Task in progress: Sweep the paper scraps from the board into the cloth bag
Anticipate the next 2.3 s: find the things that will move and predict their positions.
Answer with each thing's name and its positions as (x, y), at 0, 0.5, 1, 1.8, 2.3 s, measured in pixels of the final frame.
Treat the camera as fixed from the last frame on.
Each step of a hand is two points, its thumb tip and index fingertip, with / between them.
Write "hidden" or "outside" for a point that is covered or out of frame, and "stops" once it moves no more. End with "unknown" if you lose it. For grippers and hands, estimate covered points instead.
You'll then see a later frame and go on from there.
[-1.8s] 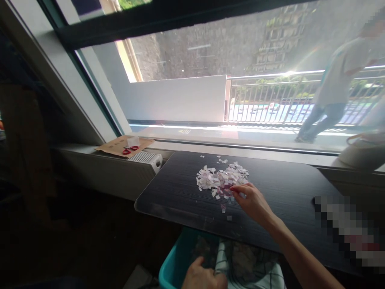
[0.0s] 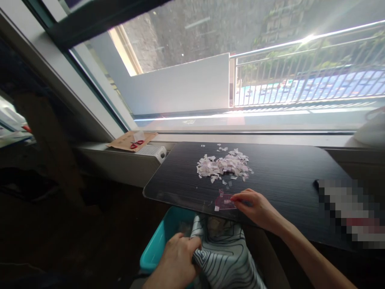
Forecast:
pink translucent protractor: (226, 201) (236, 208) (246, 209) (231, 204) (232, 200)
striped cloth bag: (226, 251) (226, 255) (234, 250) (250, 253) (255, 256)
teal plastic bin: (167, 237) (170, 228) (183, 223) (191, 234) (194, 238)
left hand: (193, 264)/(199, 259) (191, 258)/(200, 253) (203, 254)/(212, 249) (220, 276)/(221, 257) (226, 268)/(228, 264)
right hand: (236, 201)/(229, 203) (249, 211)/(241, 210) (259, 211)/(251, 210) (243, 206)/(238, 205) (242, 204)/(237, 202)

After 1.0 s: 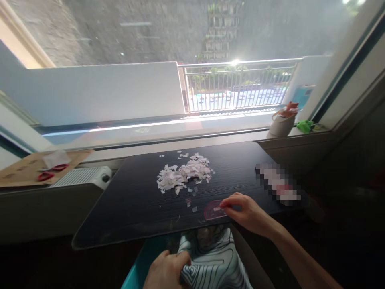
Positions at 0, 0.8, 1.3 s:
pink translucent protractor: (215, 210) (201, 211) (201, 207)
striped cloth bag: (212, 258) (226, 252) (230, 252)
teal plastic bin: (149, 260) (162, 269) (167, 271)
left hand: (180, 284)/(190, 270) outside/(201, 274) (207, 283)/(208, 277)
right hand: (226, 208)/(219, 210) (212, 209)/(207, 210) (211, 207)/(206, 207)

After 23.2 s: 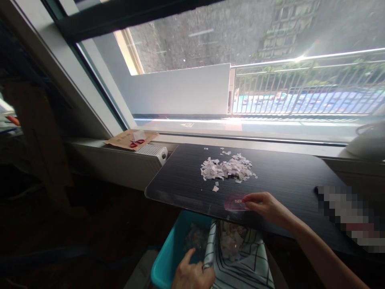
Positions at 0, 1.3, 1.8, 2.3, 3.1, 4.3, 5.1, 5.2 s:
pink translucent protractor: (235, 203) (237, 199) (219, 189) (223, 190) (214, 192) (210, 206) (222, 185) (220, 188)
striped cloth bag: (238, 255) (231, 260) (234, 253) (237, 247) (242, 249) (245, 251) (228, 248) (221, 247)
teal plastic bin: (180, 247) (171, 259) (176, 251) (181, 245) (184, 245) (188, 246) (172, 245) (165, 246)
left hand: (203, 275)/(206, 283) outside unknown
right hand: (245, 200)/(240, 203) (249, 202)/(243, 202) (229, 190)/(225, 190) (231, 190)/(227, 191) (223, 192)/(218, 193) (220, 205)/(215, 208) (230, 186)/(227, 187) (228, 189)/(224, 189)

